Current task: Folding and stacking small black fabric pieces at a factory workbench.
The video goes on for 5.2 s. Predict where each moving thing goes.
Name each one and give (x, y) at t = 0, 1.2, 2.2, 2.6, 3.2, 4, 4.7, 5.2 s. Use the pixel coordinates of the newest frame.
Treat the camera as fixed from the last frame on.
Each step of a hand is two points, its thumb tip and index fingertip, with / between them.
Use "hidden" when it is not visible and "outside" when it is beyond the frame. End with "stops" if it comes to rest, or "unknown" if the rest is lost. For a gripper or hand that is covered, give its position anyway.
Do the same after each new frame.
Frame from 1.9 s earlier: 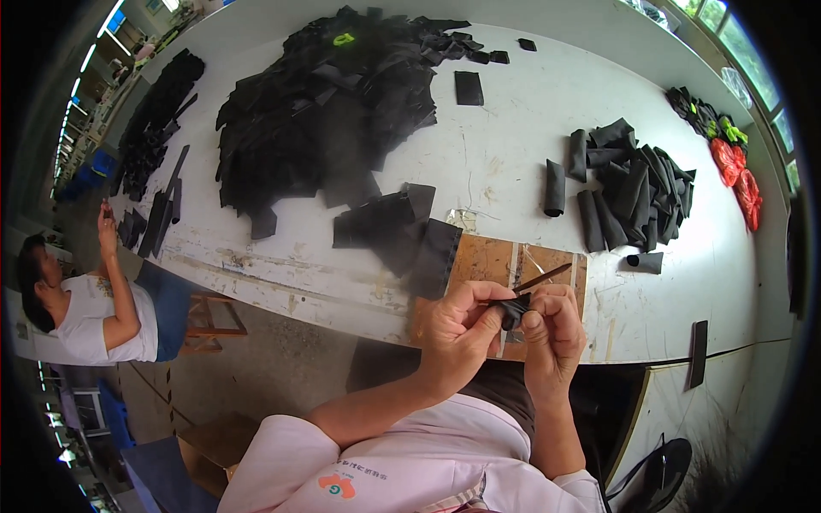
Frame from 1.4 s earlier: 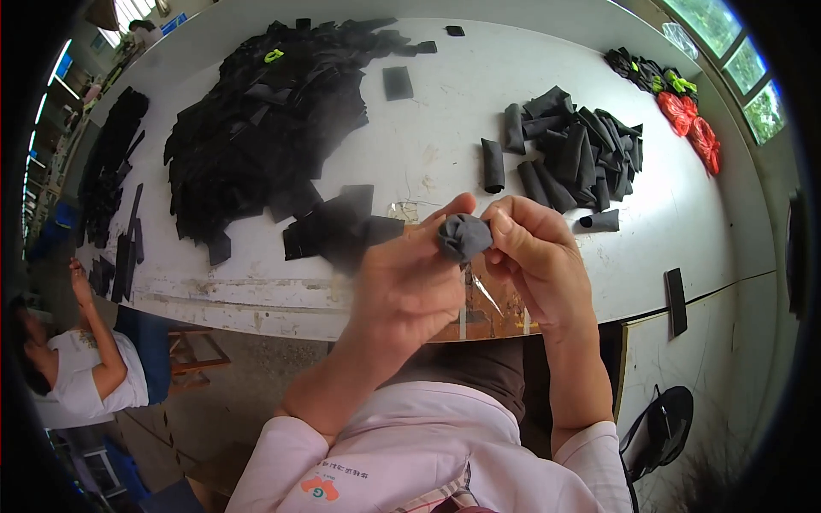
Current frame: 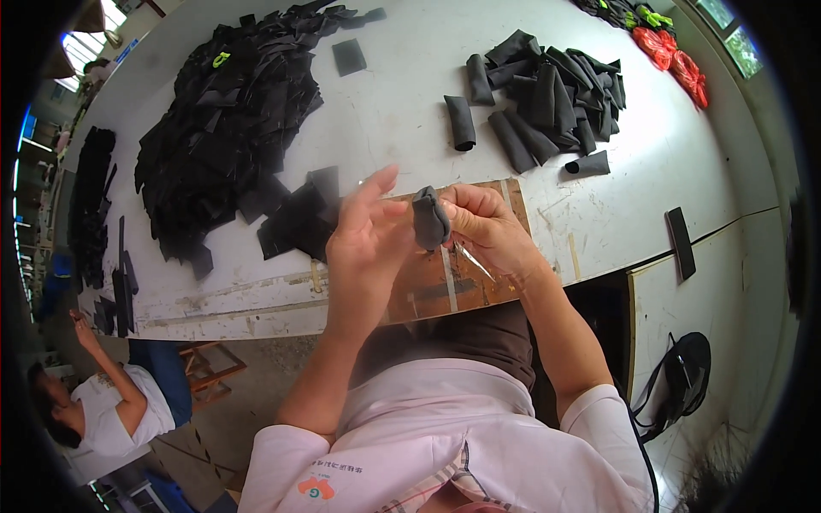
small black fabric sleeve: (430, 219) (432, 219) (600, 45) hidden hidden hidden hidden hidden
small black fabric sleeve: hidden hidden (352, 224) (392, 264) (429, 279) (417, 274) (416, 265) (396, 257)
left hand: (402, 213)/(393, 178) (414, 211)/(426, 198) (351, 241)/(331, 226) (371, 279)/(371, 258) (391, 287)/(389, 278) (402, 288)/(398, 277) (410, 294)/(411, 291) (395, 290)/(390, 276)
right hand: (447, 203)/(439, 226) (434, 243)/(437, 206) (570, 72)/(520, 88) (398, 287)/(402, 285) (433, 279)/(429, 270) (404, 310)/(418, 280) (425, 301)/(418, 284) (419, 286)/(419, 281)

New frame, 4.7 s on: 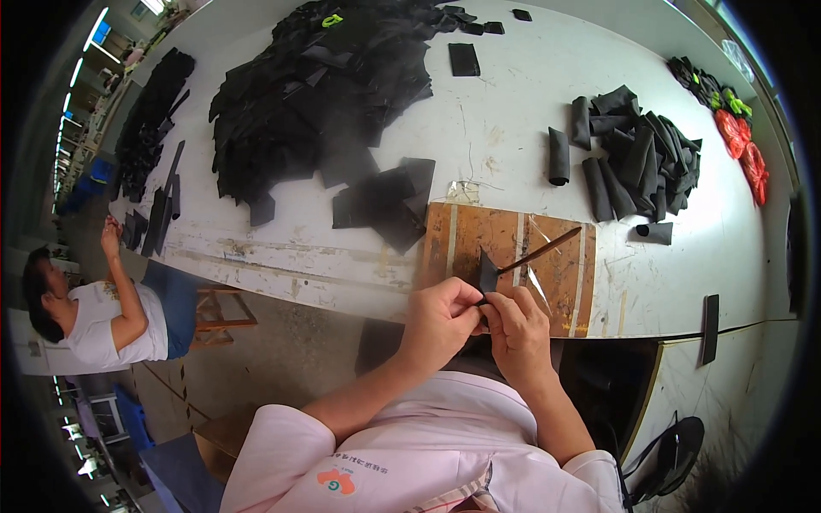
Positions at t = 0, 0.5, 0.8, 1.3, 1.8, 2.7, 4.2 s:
small black fabric sleeve: (486, 280) (469, 266) (481, 290) (484, 354) (505, 293) (559, 271) (556, 229)
left hand: (478, 305)/(480, 303) (466, 298)/(464, 282) (463, 295)/(463, 278) (480, 364)/(513, 314) (498, 286)/(504, 266) (541, 250)/(563, 215) (576, 255)/(569, 227)
right hand: (489, 316)/(490, 298) (485, 300)/(486, 295) (485, 301)/(487, 307) (514, 324)/(508, 330) (538, 288)/(538, 295) (574, 214)/(563, 241) (539, 263)/(550, 259)

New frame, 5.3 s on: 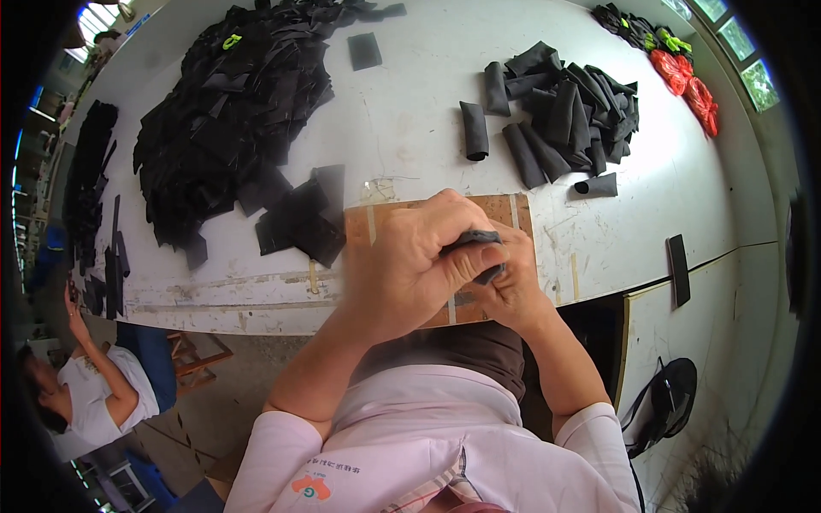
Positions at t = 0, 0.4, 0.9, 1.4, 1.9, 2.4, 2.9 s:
small black fabric sleeve: (477, 250) (463, 238) (431, 233) (536, 192) (597, 165) stops
small black fabric sleeve: (364, 51) (364, 51) (364, 51) (364, 51) (364, 51) (375, 68) (334, 246)
left hand: (499, 254)/(486, 250) (460, 242)/(464, 221) (424, 220)/(433, 208) (400, 172)/(412, 172) (368, 79)/(345, 83) (367, 88)/(360, 87) (334, 288)/(299, 264)
right hand: (445, 270)/(453, 261) (435, 265)/(452, 253) (430, 264)/(457, 263) (495, 236)/(490, 253) (494, 203)/(495, 200) (494, 204)/(495, 206) (476, 262)/(472, 266)

